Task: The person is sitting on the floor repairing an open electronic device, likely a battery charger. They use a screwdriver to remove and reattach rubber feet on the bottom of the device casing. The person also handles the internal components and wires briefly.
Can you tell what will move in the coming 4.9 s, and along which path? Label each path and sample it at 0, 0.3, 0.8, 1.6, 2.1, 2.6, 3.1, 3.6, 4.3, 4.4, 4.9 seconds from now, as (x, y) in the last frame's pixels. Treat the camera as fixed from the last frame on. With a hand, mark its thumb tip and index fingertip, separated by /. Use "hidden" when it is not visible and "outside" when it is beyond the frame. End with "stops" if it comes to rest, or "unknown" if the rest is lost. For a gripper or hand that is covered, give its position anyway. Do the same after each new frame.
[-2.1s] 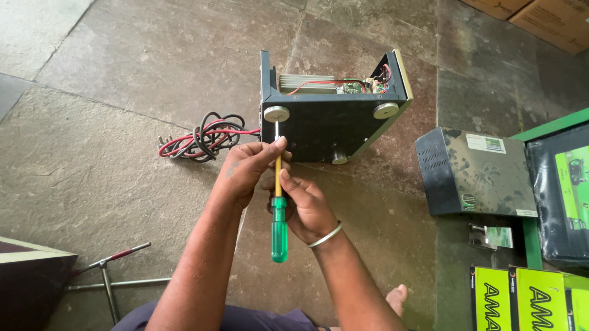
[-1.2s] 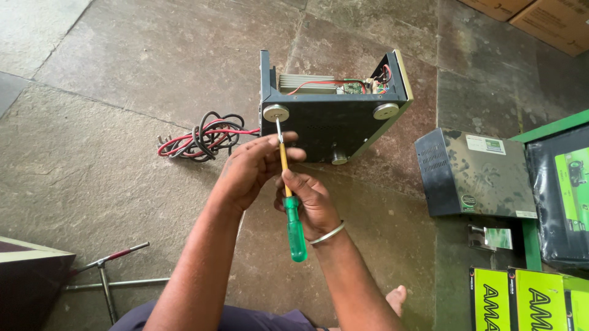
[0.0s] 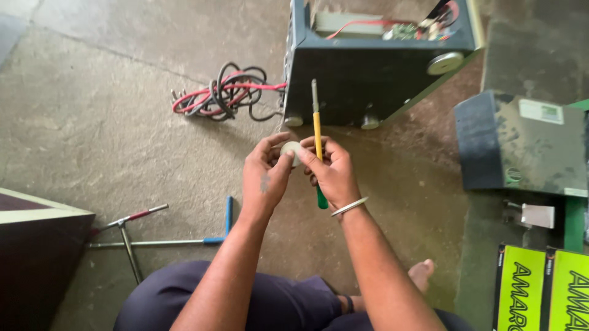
green-handled screwdriver with yellow shaft: (318, 145) (321, 142) (335, 138) (337, 136) (339, 136) (361, 140) (341, 143) (317, 174) (312, 177) (313, 177) (295, 171)
round white device foot: (292, 153) (295, 150) (302, 148) (302, 141) (294, 139) (297, 157) (308, 161) (253, 127) (250, 129) (252, 130) (251, 111)
left hand: (290, 152)/(287, 135) (288, 150)/(290, 134) (299, 154)/(297, 133) (300, 150)/(287, 137) (286, 145)/(297, 134) (284, 157)/(307, 143) (295, 161)/(308, 158) (242, 127)/(258, 120) (231, 124)/(251, 118) (237, 126)/(250, 122) (232, 110)/(247, 104)
right hand: (302, 151)/(303, 147) (305, 149)/(306, 143) (314, 150)/(317, 138) (315, 154)/(314, 138) (311, 157)/(318, 134) (324, 169)/(331, 176) (313, 169)/(311, 143) (318, 183)/(307, 161) (312, 186)/(299, 163) (314, 186)/(301, 163) (294, 179)/(286, 167)

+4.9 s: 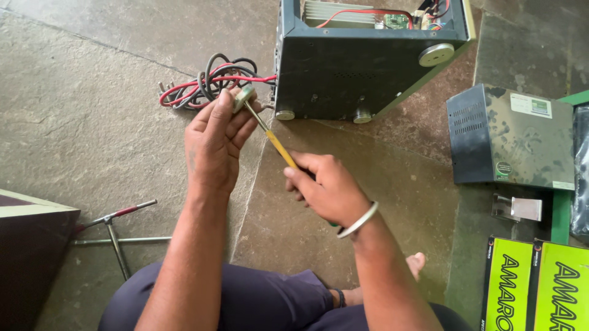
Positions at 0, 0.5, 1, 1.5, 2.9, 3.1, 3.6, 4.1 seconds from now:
green-handled screwdriver with yellow shaft: (291, 164) (280, 147) (288, 142) (291, 138) (294, 141) (294, 144) (300, 149) (304, 149)
round white device foot: (243, 98) (300, 67) (314, 59) (308, 53) (308, 52) stops
left hand: (222, 97)/(239, 92) (300, 65)/(276, 51) (307, 53)/(277, 46) (295, 41)/(290, 56) (291, 50)/(291, 64) (293, 73)/(302, 81) (298, 90)/(299, 69) (304, 87)/(299, 66)
right hand: (289, 172)/(281, 159) (277, 150)/(264, 134) (288, 143)/(272, 128) (291, 136)/(271, 122) (296, 128)/(273, 121) (304, 127)/(280, 120) (309, 129)/(288, 126) (313, 127)/(295, 127)

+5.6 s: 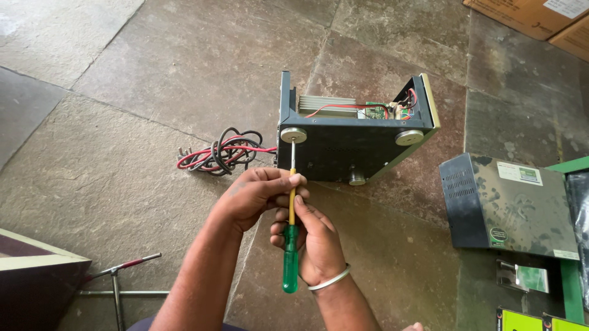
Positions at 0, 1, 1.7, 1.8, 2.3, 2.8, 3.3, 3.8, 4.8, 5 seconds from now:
left hand: (294, 177)/(300, 185) (290, 169)/(302, 167) (301, 176)/(301, 180) (296, 174)/(303, 182) (289, 168)/(302, 176) (293, 165)/(301, 173) (301, 165)/(300, 174) (299, 162)/(300, 174) (300, 165)/(300, 181) (299, 168)/(296, 185)

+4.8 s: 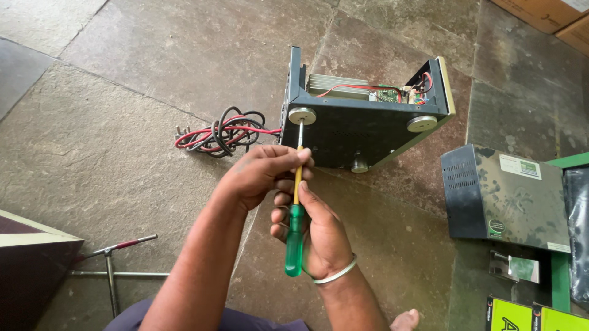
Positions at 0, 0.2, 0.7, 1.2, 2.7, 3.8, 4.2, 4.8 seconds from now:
green-handled screwdriver with yellow shaft: (297, 197) (295, 197) (289, 197) (300, 196) (304, 195) (304, 196) (338, 238) (320, 211)
left hand: (308, 151)/(307, 167) (306, 154)/(302, 171) (297, 149)/(307, 162) (303, 150)/(306, 153) (272, 153)/(298, 100) (271, 140)/(299, 100) (285, 154)/(288, 146) (316, 197)/(317, 191)
right hand: (307, 185)/(286, 187) (304, 186)/(280, 185) (293, 195)/(278, 183) (296, 198)/(289, 177) (313, 185)/(296, 202) (314, 187)/(303, 209) (329, 250)/(329, 238) (311, 236)/(317, 221)

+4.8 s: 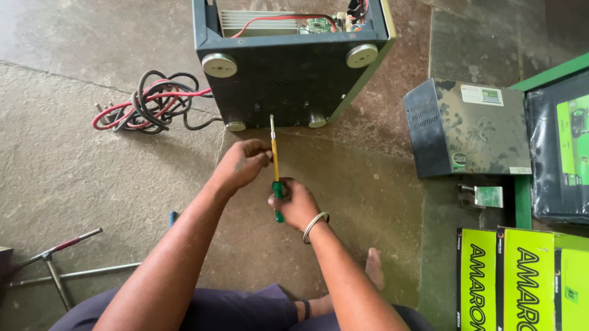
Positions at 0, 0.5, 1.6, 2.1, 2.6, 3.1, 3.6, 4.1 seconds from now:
green-handled screwdriver with yellow shaft: (276, 170) (269, 164) (262, 188) (272, 178) (289, 164) (308, 159) (300, 168) (282, 208)
left hand: (268, 155)/(270, 150) (263, 150)/(258, 145) (265, 173)/(256, 176) (270, 172)/(269, 165) (285, 175)/(286, 151) (287, 172)/(287, 151) (281, 164)/(280, 153) (266, 173)/(263, 172)
right hand: (270, 197)/(275, 181) (268, 191)/(274, 179) (255, 206)/(259, 207) (261, 201)/(270, 199) (279, 188)/(282, 190) (303, 168)/(304, 176) (301, 169)/(293, 180) (273, 202)/(282, 203)

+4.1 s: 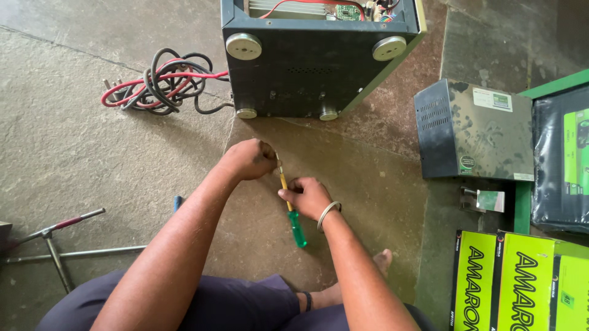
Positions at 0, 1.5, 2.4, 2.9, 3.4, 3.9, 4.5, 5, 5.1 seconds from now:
green-handled screwdriver with yellow shaft: (288, 200) (331, 160) (332, 161) (335, 163) (336, 161) (339, 161) (331, 163) stops
left hand: (276, 163)/(273, 162) (250, 123)/(250, 117) (265, 133)/(259, 128) (266, 133)/(259, 130) (265, 131)/(254, 125) (260, 129)/(246, 120) (260, 129)/(247, 122) (272, 139)/(263, 130) (275, 138)/(266, 129)
right hand: (280, 193)/(288, 195) (330, 149)/(329, 141) (330, 153)/(329, 149) (333, 158)/(334, 148) (335, 154)/(337, 154) (336, 153)/(336, 153) (329, 148)/(330, 153) (329, 142)/(327, 148) (330, 142)/(325, 150)

